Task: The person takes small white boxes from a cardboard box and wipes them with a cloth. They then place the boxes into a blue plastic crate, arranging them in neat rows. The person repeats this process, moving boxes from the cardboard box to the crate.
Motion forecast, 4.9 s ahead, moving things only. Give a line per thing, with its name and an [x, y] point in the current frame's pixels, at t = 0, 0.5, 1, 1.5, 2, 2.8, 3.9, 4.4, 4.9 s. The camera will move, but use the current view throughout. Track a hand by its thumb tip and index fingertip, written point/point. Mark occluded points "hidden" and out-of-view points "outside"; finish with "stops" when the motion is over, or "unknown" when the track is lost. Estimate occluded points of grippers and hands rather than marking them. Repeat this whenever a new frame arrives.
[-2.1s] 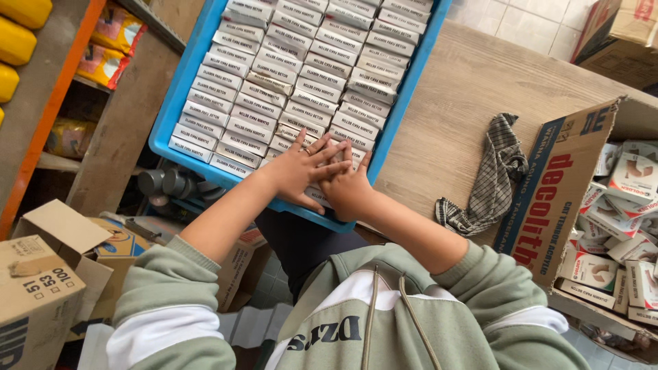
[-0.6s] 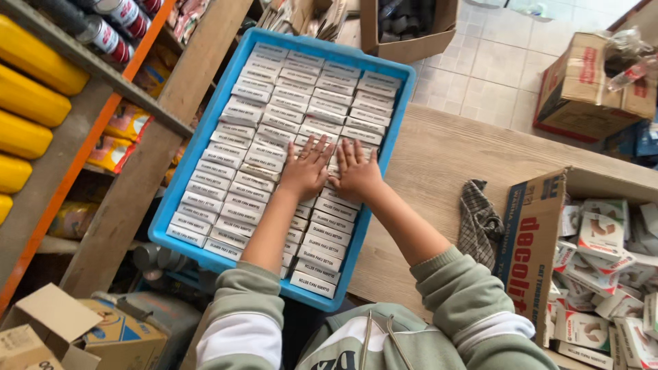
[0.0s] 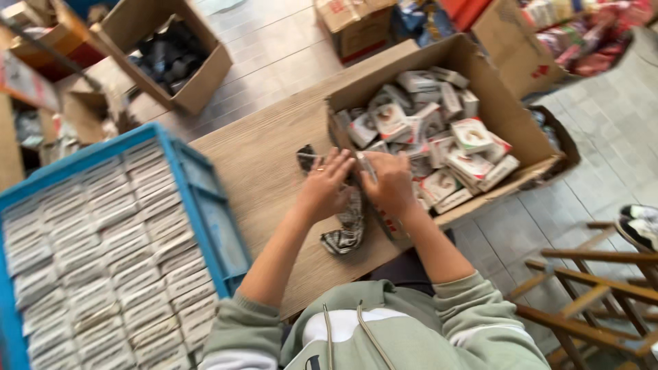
small white box: [471, 135] [468, 137] [470, 138] [457, 162] [353, 203] [314, 253] [313, 240] stops
left hand: [352, 193]/[354, 160] [474, 154]/[460, 125] [474, 156]/[468, 123] [453, 181]/[461, 144] [355, 232]/[341, 177] [319, 276]/[299, 242] [315, 265]/[296, 231] [311, 263]/[296, 229] [312, 261]/[297, 227]
right hand: [362, 174]/[363, 154] [476, 164]/[482, 146] [482, 163]/[475, 149] [474, 177]/[470, 143] [368, 227]/[351, 175] [324, 290]/[313, 252] [312, 281]/[298, 248] [316, 284]/[298, 256] [321, 282]/[302, 256]

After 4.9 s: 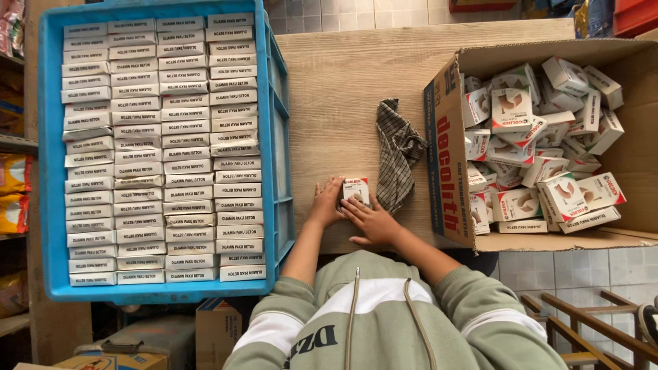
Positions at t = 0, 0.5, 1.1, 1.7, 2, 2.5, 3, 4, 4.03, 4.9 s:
small white box: [356, 192] [355, 192] [352, 195] [350, 191] [350, 195] [354, 194] [346, 194] [346, 201] [346, 201] [341, 202]
left hand: [346, 215]/[345, 177] [346, 219]/[344, 178] [347, 219]/[345, 176] [346, 214]/[343, 176] [347, 218]/[343, 177] [354, 219]/[346, 175] [351, 212]/[343, 173] [351, 229]/[339, 173] [348, 228]/[338, 176] [341, 225]/[333, 185]
right hand: [349, 240]/[340, 208] [350, 239]/[343, 208] [348, 212]/[352, 178] [341, 203]/[357, 174] [347, 215]/[349, 182] [381, 212]/[364, 201] [339, 212]/[342, 179] [383, 200]/[373, 185] [375, 203]/[367, 189] [336, 223]/[339, 188]

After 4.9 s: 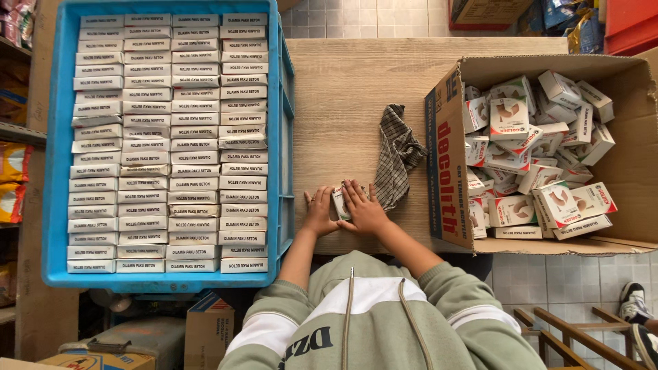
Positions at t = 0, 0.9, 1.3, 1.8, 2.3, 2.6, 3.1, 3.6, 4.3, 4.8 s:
small white box: [342, 203] [346, 200] [345, 202] [349, 205] [354, 199] [356, 196] [351, 201] [328, 200] [1, 128] outside
left hand: [341, 226]/[335, 186] [344, 223]/[340, 182] [345, 222]/[340, 182] [352, 226]/[343, 183] [359, 220]/[353, 178] [355, 221]/[352, 179] [359, 219]/[348, 174] [366, 191]/[325, 162] [169, 124]/[119, 100] [130, 71]/[82, 50]
right hand: [337, 223]/[341, 189] [340, 220]/[339, 192] [349, 213]/[346, 186] [388, 209]/[372, 190] [362, 215]/[348, 187] [372, 225]/[350, 207] [378, 227]/[363, 215] [361, 202]/[381, 167] [165, 118]/[169, 75] [112, 69]/[114, 39]

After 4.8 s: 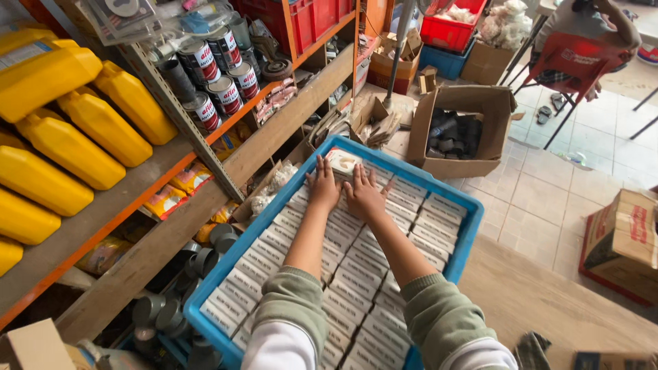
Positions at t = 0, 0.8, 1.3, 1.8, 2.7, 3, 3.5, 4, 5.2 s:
blue plastic crate: [334, 272] [334, 272] [334, 272] [334, 272] [334, 272] [332, 277] [342, 282] [368, 283] [342, 257]
small white box: [342, 162] [341, 147] [342, 146] [343, 153] [343, 154] [493, 270] stops
left hand: [343, 182]/[326, 158] [343, 175]/[341, 161] [340, 178]/[328, 152] [335, 173]/[327, 155] [343, 181]/[335, 157] outside/[365, 341] outside/[284, 365] [241, 278]/[253, 244] [236, 286]/[210, 262]
right hand: [344, 182]/[355, 165] [343, 171]/[350, 160] [352, 162]/[356, 147] [349, 163]/[354, 151] [397, 262]/[398, 254] [410, 304]/[423, 321] [409, 328]/[415, 347] outside outside/[490, 366]

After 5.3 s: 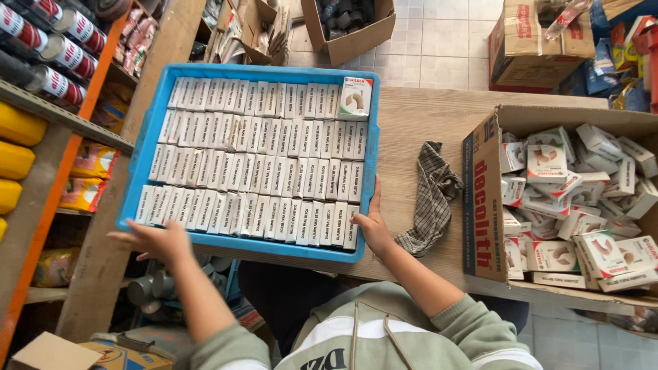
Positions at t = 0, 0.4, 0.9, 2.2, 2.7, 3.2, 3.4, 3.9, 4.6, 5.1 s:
blue plastic crate: [255, 161] [258, 160] [262, 162] [237, 173] stops
small white box: [513, 259] [513, 259] [513, 259] [513, 259] [513, 259] [504, 242] [538, 225] [560, 232] [387, 251] [400, 237]
left hand: [168, 226]/[126, 221] [304, 218]/[272, 193] [302, 227]/[276, 194] [401, 292]/[391, 261] [535, 264]/[542, 249] [496, 222]/[496, 217] [529, 229]/[549, 219] [550, 263]/[572, 208] [387, 268]/[379, 230] [398, 258]/[397, 222]
right hand: [357, 218]/[384, 176] [353, 220]/[380, 175] [352, 220]/[380, 175] [384, 244]/[391, 216] [560, 281]/[560, 272] [513, 253]/[523, 238] [528, 235]/[560, 208] [552, 260]/[564, 240] [398, 263]/[389, 240] [416, 272]/[403, 245]

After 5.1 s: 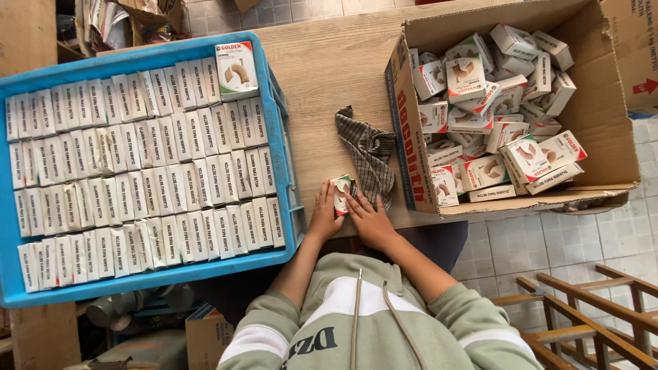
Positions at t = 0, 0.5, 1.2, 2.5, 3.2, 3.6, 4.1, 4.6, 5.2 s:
checkered cloth: [368, 156] [365, 153] [366, 147] [364, 145] [364, 141] [365, 140] [368, 144] stops
left hand: [343, 217]/[333, 182] [337, 219]/[331, 184] [344, 217]/[340, 179] [338, 208]/[331, 170] [344, 210]/[335, 171] [344, 211]/[337, 173] [344, 213]/[335, 173] [359, 215]/[342, 167] [355, 211]/[346, 171]
right hand: [363, 225]/[345, 202] [356, 223]/[331, 202] [364, 218]/[342, 184] [355, 208]/[332, 181] [358, 199]/[337, 177] [363, 197]/[345, 180] [372, 208]/[350, 181] [382, 197]/[372, 170] [351, 225]/[348, 199]

